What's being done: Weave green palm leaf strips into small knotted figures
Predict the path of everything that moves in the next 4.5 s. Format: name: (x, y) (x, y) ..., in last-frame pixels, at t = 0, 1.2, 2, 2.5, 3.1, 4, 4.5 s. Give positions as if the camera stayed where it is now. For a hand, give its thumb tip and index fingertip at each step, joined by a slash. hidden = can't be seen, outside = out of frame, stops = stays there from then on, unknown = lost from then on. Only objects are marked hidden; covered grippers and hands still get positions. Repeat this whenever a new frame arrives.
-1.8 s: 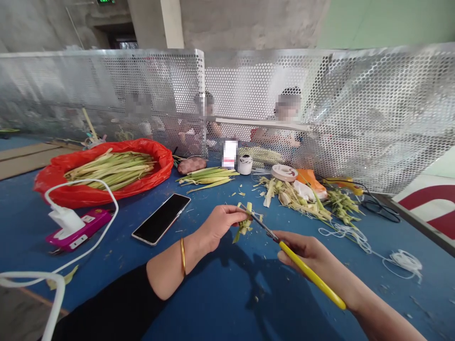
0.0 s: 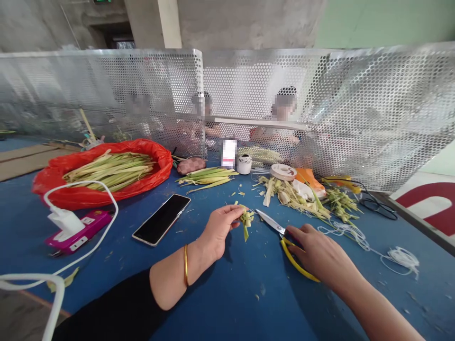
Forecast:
small woven palm leaf figure: (246, 219) (271, 247) (263, 233) (265, 233) (262, 234) (270, 225) (264, 232)
left hand: (246, 208)/(247, 211) (273, 252)/(278, 261) (270, 238)/(267, 231) (256, 214)/(269, 230) (271, 234)/(268, 234) (271, 233)/(266, 220) (260, 218)/(255, 227)
right hand: (293, 243)/(285, 231) (274, 237)/(272, 241) (272, 235)/(272, 236) (273, 234)/(275, 238) (275, 232)/(274, 236) (281, 226)/(282, 233) (288, 238)/(276, 237)

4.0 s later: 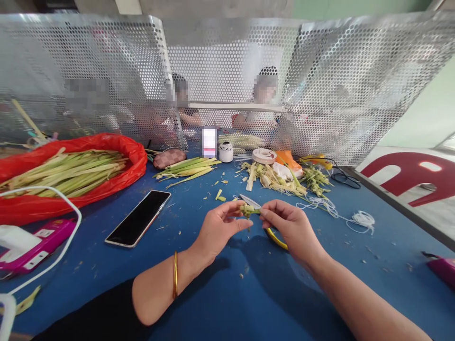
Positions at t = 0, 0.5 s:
small woven palm leaf figure: (250, 210) (243, 217)
left hand: (250, 218)/(246, 206) (239, 205)/(235, 214)
right hand: (259, 210)/(261, 216) (265, 220)/(255, 221)

